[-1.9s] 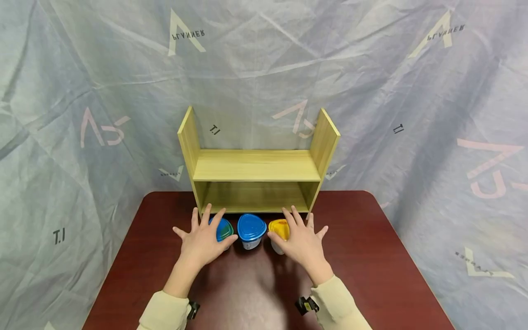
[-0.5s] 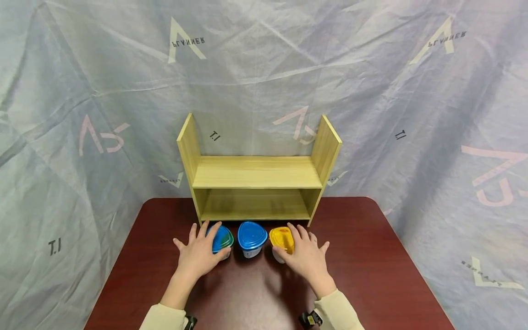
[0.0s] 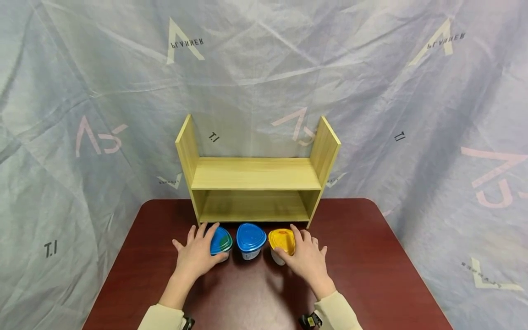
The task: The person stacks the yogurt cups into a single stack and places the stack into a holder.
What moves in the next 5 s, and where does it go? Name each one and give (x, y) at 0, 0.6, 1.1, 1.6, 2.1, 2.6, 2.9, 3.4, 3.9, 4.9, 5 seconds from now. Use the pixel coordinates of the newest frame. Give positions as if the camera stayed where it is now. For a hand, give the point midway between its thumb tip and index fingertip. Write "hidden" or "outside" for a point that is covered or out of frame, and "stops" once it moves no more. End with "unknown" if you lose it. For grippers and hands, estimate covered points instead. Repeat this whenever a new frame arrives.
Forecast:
yogurt cup with yellow lid: (280, 244) (280, 244) (280, 244) (280, 244) (281, 243) (281, 243) (281, 243) (281, 243) (282, 243) (294, 231) (294, 230)
left hand: (233, 237) (230, 239) (227, 239) (224, 239) stops
right hand: (293, 235) (297, 236) (298, 237) (296, 239) (296, 241) (296, 242) (296, 242) (296, 241) (296, 241) (309, 228) (309, 227)

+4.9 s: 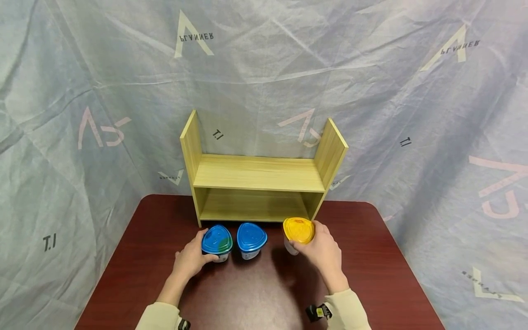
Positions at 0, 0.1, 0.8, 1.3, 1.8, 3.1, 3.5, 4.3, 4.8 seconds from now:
yogurt cup with yellow lid: (298, 234) (298, 233) (288, 226) (282, 224) (273, 222) (245, 221) (237, 224) (225, 224) (220, 226)
right hand: (312, 231) (312, 229) (302, 223) (296, 221) (287, 219) (258, 217) (251, 219) (240, 220) (235, 219)

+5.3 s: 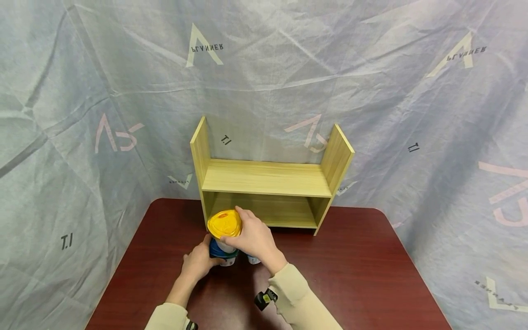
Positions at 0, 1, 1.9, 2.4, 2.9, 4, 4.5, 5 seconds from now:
yogurt cup with plain blue lid: (253, 259) (253, 259) (253, 259) (253, 259) (253, 259) (253, 259) (253, 259) (267, 241)
right hand: (239, 221) (236, 220) (239, 218) (239, 217) (236, 219) (253, 222) (266, 228) (269, 235)

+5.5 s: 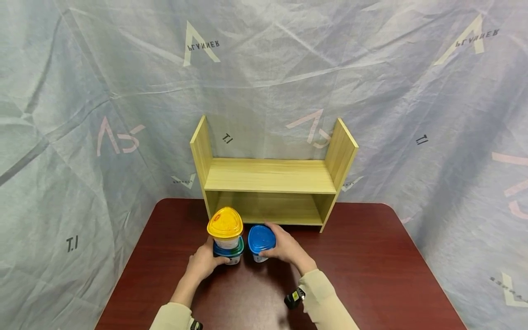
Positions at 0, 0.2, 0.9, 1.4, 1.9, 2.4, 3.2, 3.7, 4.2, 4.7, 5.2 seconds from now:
yogurt cup with plain blue lid: (262, 243) (261, 243) (262, 242) (262, 243) (262, 243) (262, 243) (264, 239) (266, 237) (265, 234) (266, 231) (267, 227)
right hand: (272, 237) (272, 237) (272, 239) (272, 239) (273, 240) (273, 240) (274, 237) (275, 235) (276, 232) (277, 229) (280, 223)

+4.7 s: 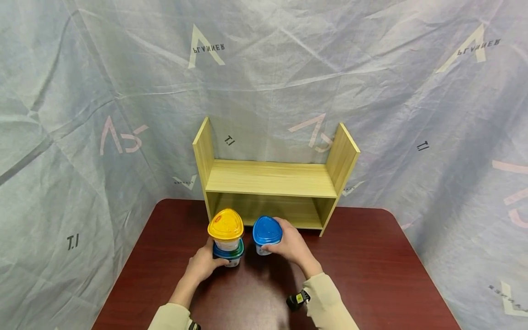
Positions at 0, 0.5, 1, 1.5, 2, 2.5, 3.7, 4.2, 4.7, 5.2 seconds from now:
yogurt cup with plain blue lid: (267, 234) (269, 229) (271, 225) (271, 220) (272, 216) (270, 209) (263, 197) (257, 196) (245, 197) (235, 199)
right hand: (277, 232) (280, 226) (281, 222) (282, 218) (282, 212) (281, 206) (273, 194) (267, 193) (255, 195) (246, 197)

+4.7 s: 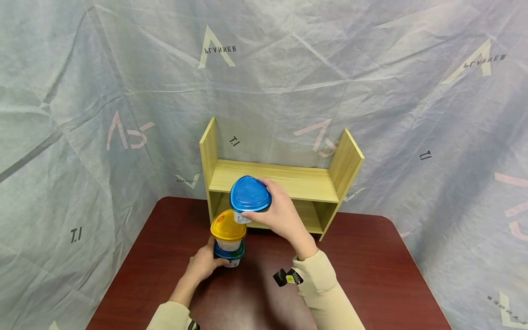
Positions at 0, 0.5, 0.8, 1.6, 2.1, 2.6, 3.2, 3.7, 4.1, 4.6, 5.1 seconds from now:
yogurt cup with plain blue lid: (249, 198) (240, 200) (236, 201) (230, 204) stops
right hand: (260, 196) (250, 198) (247, 199) (241, 200) (241, 199) (240, 198) (240, 200) (242, 201) (241, 201) stops

